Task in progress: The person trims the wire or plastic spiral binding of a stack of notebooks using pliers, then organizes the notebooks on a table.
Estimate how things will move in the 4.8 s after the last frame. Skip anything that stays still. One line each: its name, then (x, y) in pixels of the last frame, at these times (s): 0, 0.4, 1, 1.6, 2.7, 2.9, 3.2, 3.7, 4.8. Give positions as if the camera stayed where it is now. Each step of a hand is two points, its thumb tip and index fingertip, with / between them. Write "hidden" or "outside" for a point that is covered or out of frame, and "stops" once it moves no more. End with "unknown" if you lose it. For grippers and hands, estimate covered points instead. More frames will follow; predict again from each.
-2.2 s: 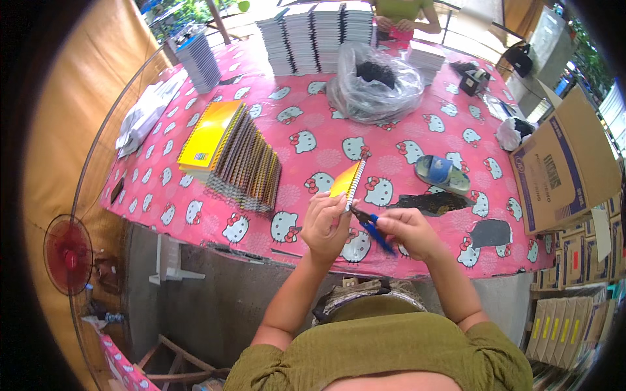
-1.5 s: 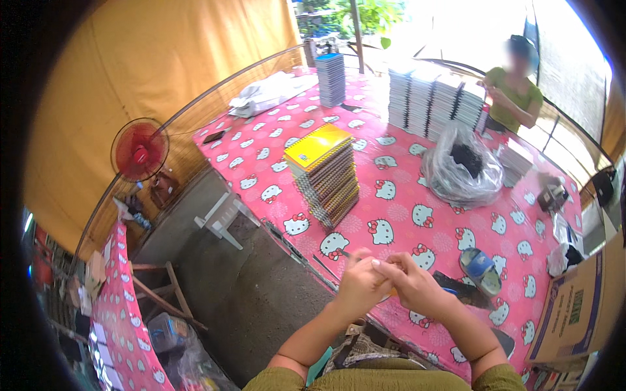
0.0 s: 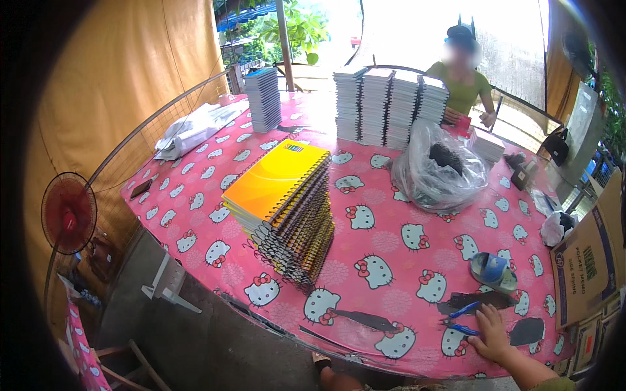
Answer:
blue-handled cutting pliers: (458, 319) (458, 319) (458, 319) (458, 319) (458, 319) (459, 318) (456, 305) (334, 130) (317, 226)
left hand: (335, 344)/(333, 338) (335, 350)/(334, 346) (316, 310)/(315, 309) (282, 345)/(284, 345) (285, 319)/(287, 320) (278, 333)/(280, 334) (237, 347)/(239, 347) (205, 183)/(221, 173) (279, 232)/(263, 224)
right hand: (466, 344)/(480, 313) (456, 338)/(466, 306) (453, 345)/(465, 316) (463, 333)/(471, 304) (457, 339)/(465, 315) (455, 339)/(465, 315) (459, 318)/(465, 296) (315, 128)/(330, 134) (311, 245)/(328, 205)

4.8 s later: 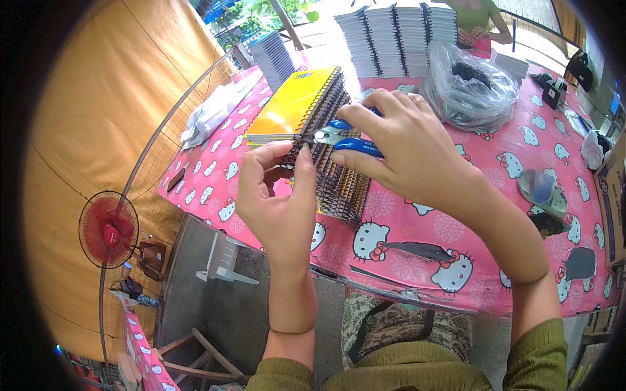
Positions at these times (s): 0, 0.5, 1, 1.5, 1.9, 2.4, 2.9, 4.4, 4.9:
blue-handled cutting pliers: (344, 136) (349, 140) (344, 141) (348, 147) (358, 153) (351, 155) (351, 158) (370, 172) (367, 174)
bunch of black spiral offcuts: hidden hidden (284, 166) (283, 173) (288, 176) (289, 177) (287, 179) (305, 188) (308, 191)
left hand: (305, 151)/(287, 146) (295, 153)/(279, 154) (299, 151)/(280, 157) (298, 155)/(276, 156) (305, 159)/(280, 158) (306, 163)/(284, 161) (303, 163)/(282, 162) (322, 183)/(296, 173) (326, 184)/(295, 172)
right hand: (342, 158)/(352, 114) (345, 164)/(382, 134) (337, 164)/(371, 120) (340, 168)/(372, 129) (344, 172)/(381, 137) (343, 173)/(379, 143) (349, 178)/(386, 153) (357, 185)/(389, 156) (358, 189)/(387, 161)

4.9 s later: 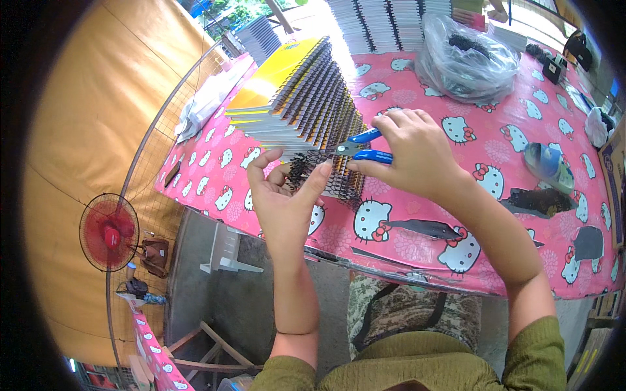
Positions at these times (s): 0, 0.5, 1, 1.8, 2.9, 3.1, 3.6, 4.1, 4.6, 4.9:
blue-handled cutting pliers: (363, 147) (359, 155) (363, 169) (365, 174) (370, 170) (374, 177) (378, 175) (379, 178) (377, 182) (375, 181)
bunch of black spiral offcuts: (300, 169) (304, 174) (299, 182) (310, 187) (323, 192) (317, 196) (315, 196) (318, 196) (322, 196) (327, 196)
left hand: (319, 161)/(285, 150) (319, 167)/(286, 156) (317, 175)/(289, 165) (327, 181)/(301, 170) (339, 184)/(320, 182) (337, 186)/(315, 182) (337, 186)/(313, 181) (337, 187)/(316, 181) (338, 188)/(318, 184) (345, 189)/(322, 184)
right hand: (355, 164)/(385, 134) (356, 172)/(384, 149) (358, 186)/(389, 164) (363, 190)/(391, 169) (366, 188)/(391, 162) (372, 191)/(401, 173) (377, 191)/(401, 171) (374, 192)/(401, 178) (373, 196)/(397, 178) (370, 196)/(393, 173)

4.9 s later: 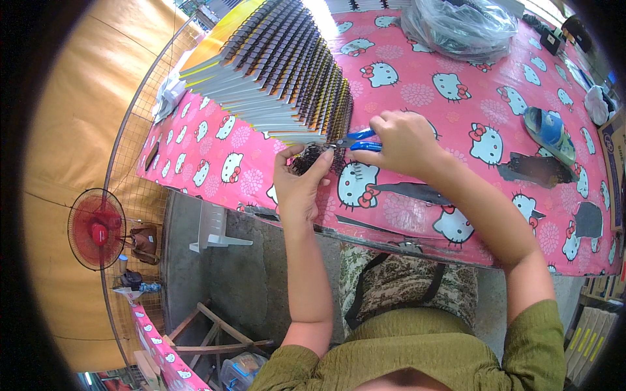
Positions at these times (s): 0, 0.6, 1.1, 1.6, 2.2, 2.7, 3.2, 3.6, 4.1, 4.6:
blue-handled cutting pliers: (359, 141) (366, 148) (370, 147) (373, 147) (366, 151) (367, 153) (369, 151) (382, 151) (458, 110) (452, 113)
bunch of black spiral offcuts: (306, 160) (302, 165) (304, 167) (312, 167) (317, 167) (318, 168) (315, 174) (327, 178) (434, 69) (480, 13)
left hand: (325, 151)/(300, 147) (322, 158)/(299, 153) (327, 161)/(299, 154) (334, 163)/(306, 157) (338, 164)/(311, 156) (341, 165)/(308, 158) (333, 171)/(310, 165) (341, 177)/(325, 169) (435, 51)/(434, 50) (486, 22)/(473, 8)
right hand: (354, 158)/(379, 131) (361, 163)/(388, 140) (362, 162)/(388, 136) (368, 161)/(388, 133) (367, 166)/(387, 139) (365, 165)/(389, 145) (367, 161)/(385, 134) (380, 165)/(403, 146) (464, 89)/(440, 115) (460, 89)/(431, 115)

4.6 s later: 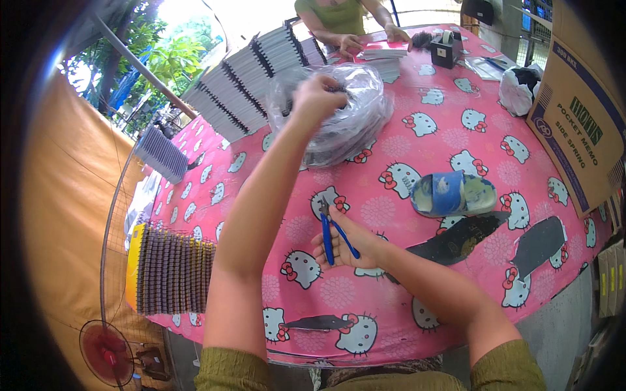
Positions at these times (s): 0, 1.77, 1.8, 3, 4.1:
blue-handled cutting pliers: (334, 233) (334, 226) (335, 226) (174, 299) (186, 298)
left hand: (345, 103)/(330, 91) (369, 111)/(339, 91) (369, 112)/(342, 93) (156, 242)/(161, 208) (154, 253)/(168, 271)
right hand: (333, 206)/(316, 244) (335, 199)/(316, 235) (336, 200)/(316, 235) (185, 311)/(167, 283) (186, 308)/(194, 289)

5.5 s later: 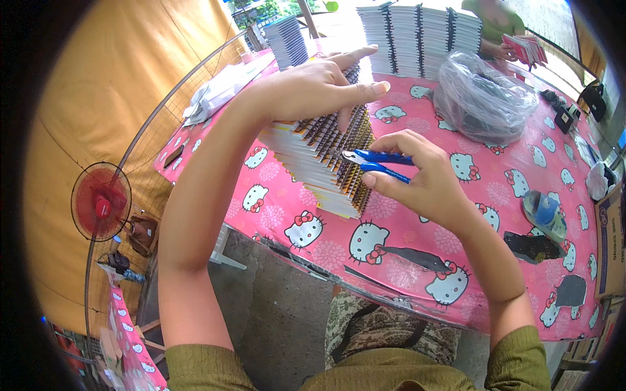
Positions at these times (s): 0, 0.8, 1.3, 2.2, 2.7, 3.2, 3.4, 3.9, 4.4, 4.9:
blue-handled cutting pliers: (374, 161) (368, 161) (364, 161) (366, 165) (367, 168) (372, 174) (367, 171) (371, 176) (372, 184) (363, 178)
left hand: (383, 95)/(342, 120) (384, 101)/(340, 121) (373, 105)/(353, 103) (302, 146)/(337, 145) (298, 155)/(335, 150) (305, 161)/(341, 152) (307, 160)/(341, 150) (307, 155)/(343, 149) (313, 158)/(355, 138) (238, 32)/(252, 28)
right hand: (365, 178)/(376, 150) (364, 179)/(375, 143) (358, 172)/(364, 154) (363, 180)/(377, 148) (365, 182)/(380, 149) (369, 189)/(378, 161) (365, 187)/(377, 157) (368, 190)/(382, 159) (367, 195)/(375, 178) (365, 190)/(373, 181)

